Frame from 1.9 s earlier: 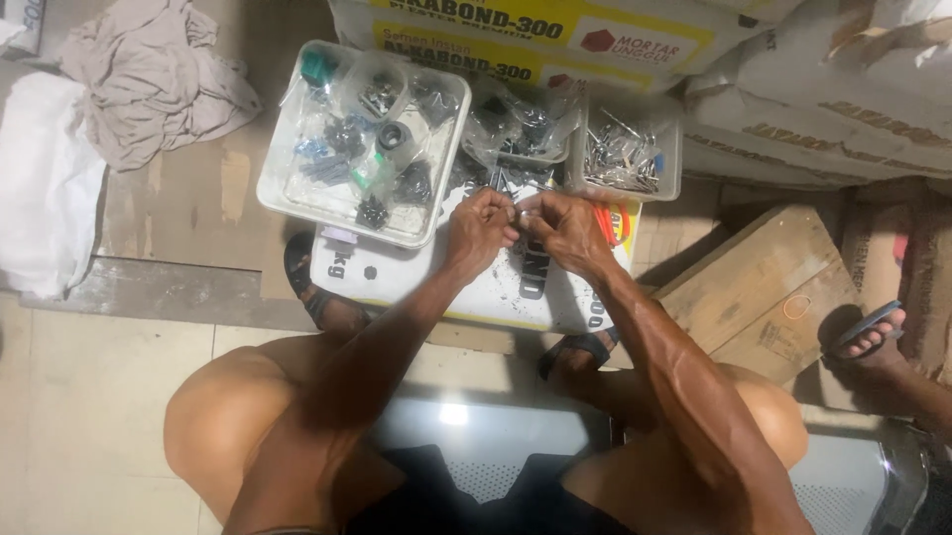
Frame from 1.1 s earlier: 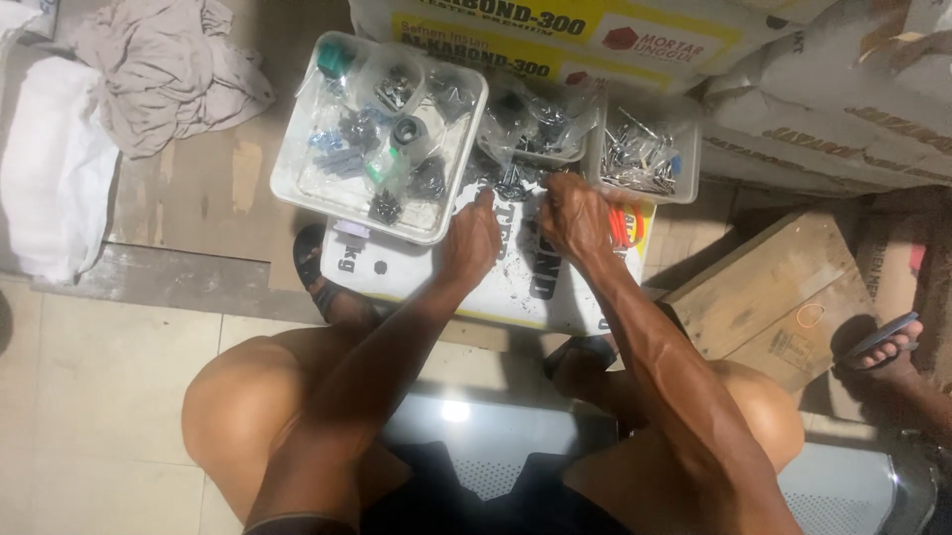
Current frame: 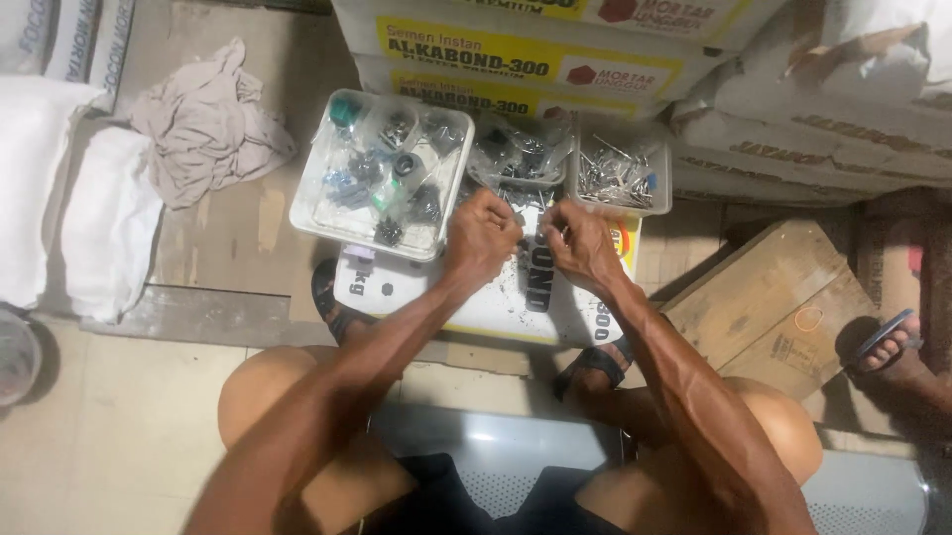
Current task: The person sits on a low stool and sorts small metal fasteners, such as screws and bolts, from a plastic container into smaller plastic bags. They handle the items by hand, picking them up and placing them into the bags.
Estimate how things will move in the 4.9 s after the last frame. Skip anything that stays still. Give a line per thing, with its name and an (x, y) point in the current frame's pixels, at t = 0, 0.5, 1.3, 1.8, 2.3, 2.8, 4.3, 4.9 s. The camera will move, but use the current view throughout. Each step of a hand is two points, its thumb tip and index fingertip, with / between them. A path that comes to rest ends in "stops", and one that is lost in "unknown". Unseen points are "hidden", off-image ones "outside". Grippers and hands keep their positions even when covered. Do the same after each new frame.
small metal fastener: (541, 226) (523, 217) (517, 213) (535, 205) hidden hidden hidden hidden
left hand: (509, 225)/(508, 216) (508, 209)/(505, 198) (508, 200)/(505, 188) (522, 205)/(531, 197) (511, 283)/(501, 273) (500, 263)/(473, 228) (517, 244)/(515, 245) (507, 228)/(513, 223)
right hand: (551, 232)/(550, 230) (539, 222)/(527, 208) (530, 218)/(521, 214) (535, 208)/(539, 182) (550, 258)/(551, 235) (562, 257)/(559, 229) (562, 254)/(559, 253) (545, 245)/(537, 219)

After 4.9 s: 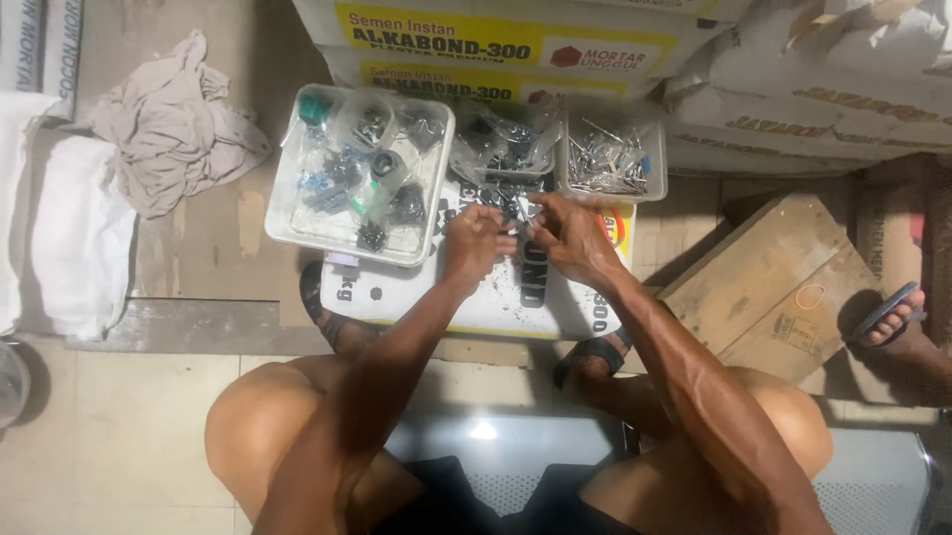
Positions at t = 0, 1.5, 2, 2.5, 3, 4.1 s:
left hand: (494, 221)/(501, 215) (504, 227)/(516, 223) (498, 241)/(503, 239) (498, 234)/(497, 243) (492, 230)/(501, 229) (508, 237)/(513, 238)
right hand: (536, 239)/(526, 211) (526, 226)/(526, 219) (549, 218)/(540, 213) (560, 237)/(554, 235) (558, 232)/(560, 232) (526, 240)/(527, 240)

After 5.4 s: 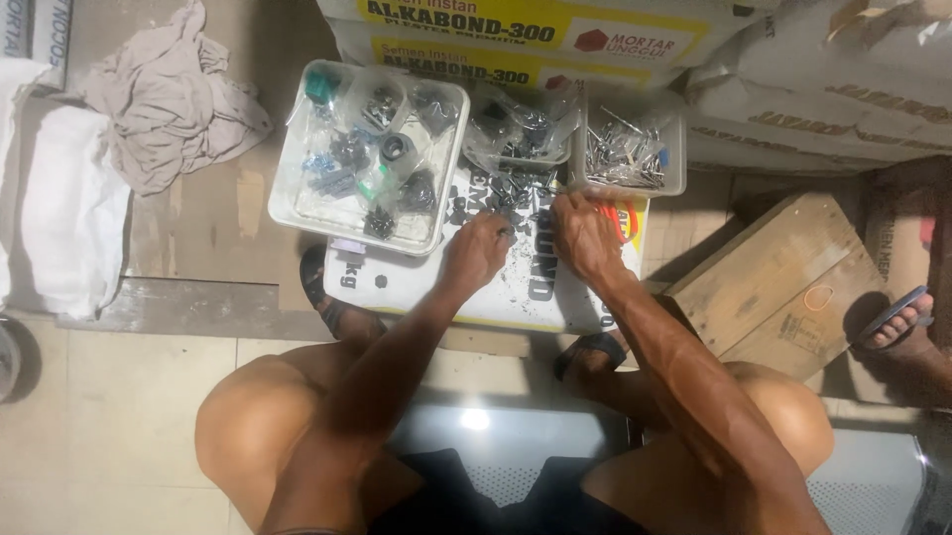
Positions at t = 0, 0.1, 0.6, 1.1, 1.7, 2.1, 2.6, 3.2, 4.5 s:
small metal fastener: hidden hidden hidden hidden hidden (527, 224) (527, 225) (527, 218) (529, 188)
left hand: (501, 236)/(509, 233) (504, 240)/(509, 235) (509, 227)/(509, 231) (510, 234)/(511, 233) (516, 225)/(521, 229) (509, 219)/(515, 217) (513, 219)/(515, 211) (512, 210)/(513, 201) (527, 189)/(535, 173)
right hand: (559, 233)/(560, 220) (561, 231)/(561, 219) (572, 231)/(568, 221) (569, 221)/(569, 215) (571, 231)/(569, 230) (534, 230)/(541, 231) (535, 232)/(533, 232) (539, 231)/(531, 227) (528, 205)/(540, 199)

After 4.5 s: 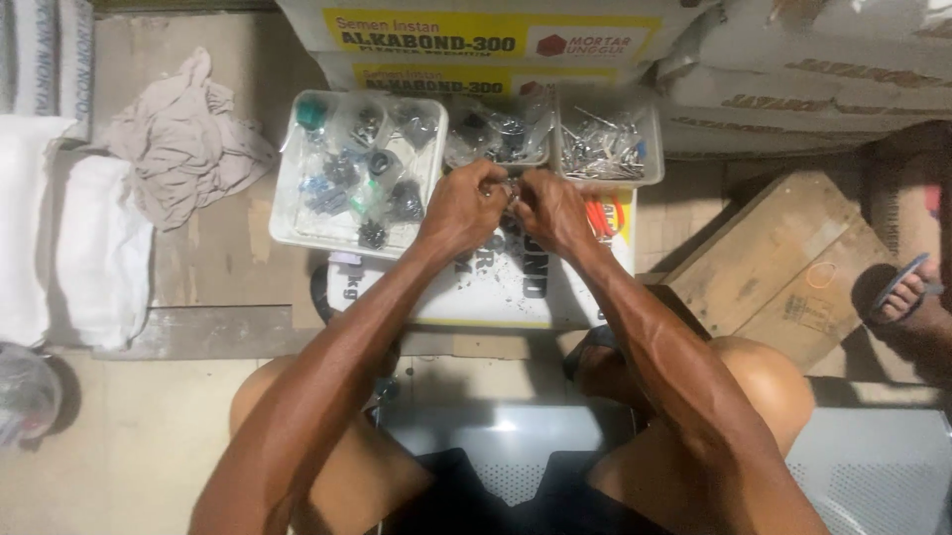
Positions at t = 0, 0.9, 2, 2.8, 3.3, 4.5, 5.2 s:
left hand: (504, 190)/(511, 175) (489, 245)/(492, 252) (504, 207)/(516, 213) (514, 217)/(517, 212) (510, 205)/(514, 201) (488, 253)/(488, 264) (498, 225)/(501, 220)
right hand: (513, 208)/(524, 201) (560, 225)/(559, 229) (536, 209)/(525, 209) (530, 223)/(526, 226) (512, 216)/(513, 198) (554, 209)/(556, 209) (543, 224)/(547, 224)

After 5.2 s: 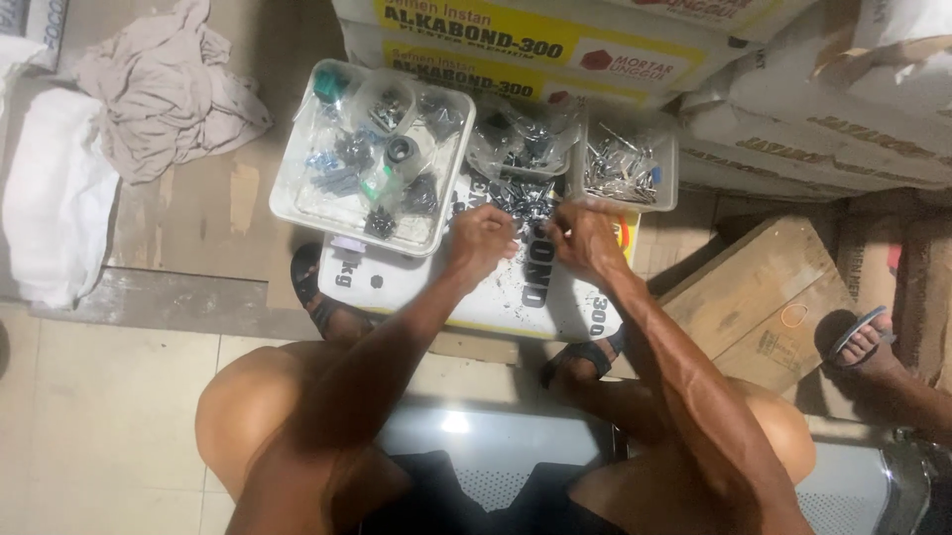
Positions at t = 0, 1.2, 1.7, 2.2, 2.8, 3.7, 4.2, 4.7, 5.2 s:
small metal fastener: (547, 223) (523, 233) (521, 222) hidden hidden hidden hidden hidden hidden
left hand: (511, 229)/(514, 224) (514, 236)/(525, 233) (514, 227)/(525, 222) (482, 243)/(487, 238) (480, 235)/(485, 232) (485, 233)/(489, 235) (493, 240)/(496, 236) (503, 244)/(506, 232) (483, 229)/(485, 221)
right hand: (551, 233)/(555, 233) (525, 237)/(526, 238) (525, 230)/(522, 220) (551, 220)/(552, 216) (554, 242)/(557, 230) (546, 243)/(547, 231) (545, 241)/(545, 231) (538, 209)/(540, 211) (532, 215)/(533, 212)

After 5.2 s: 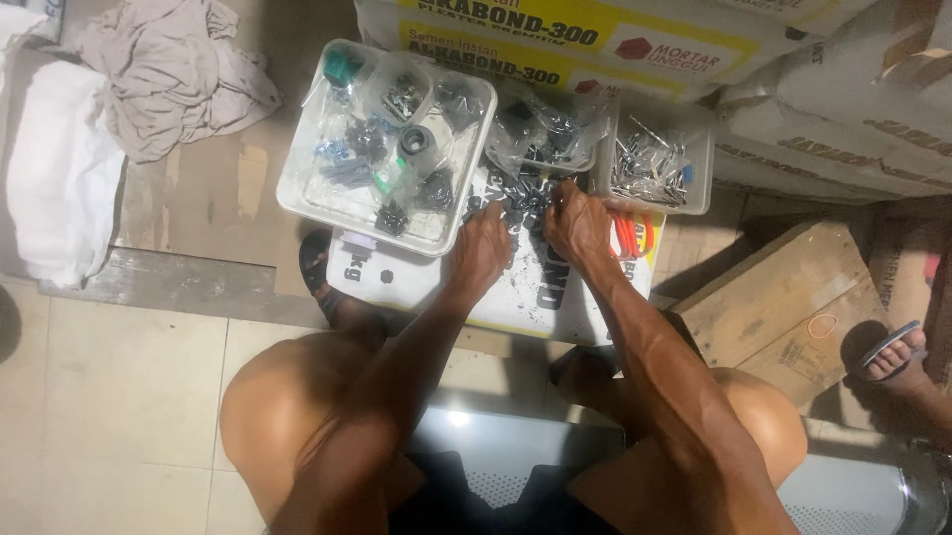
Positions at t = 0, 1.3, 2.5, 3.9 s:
left hand: (499, 224)/(501, 216) (500, 219)/(505, 225) (538, 226)/(537, 211) (538, 211)/(546, 205)
right hand: (550, 209)/(552, 205) (563, 217)/(571, 210) (563, 231)/(559, 225) (552, 225)/(550, 200)

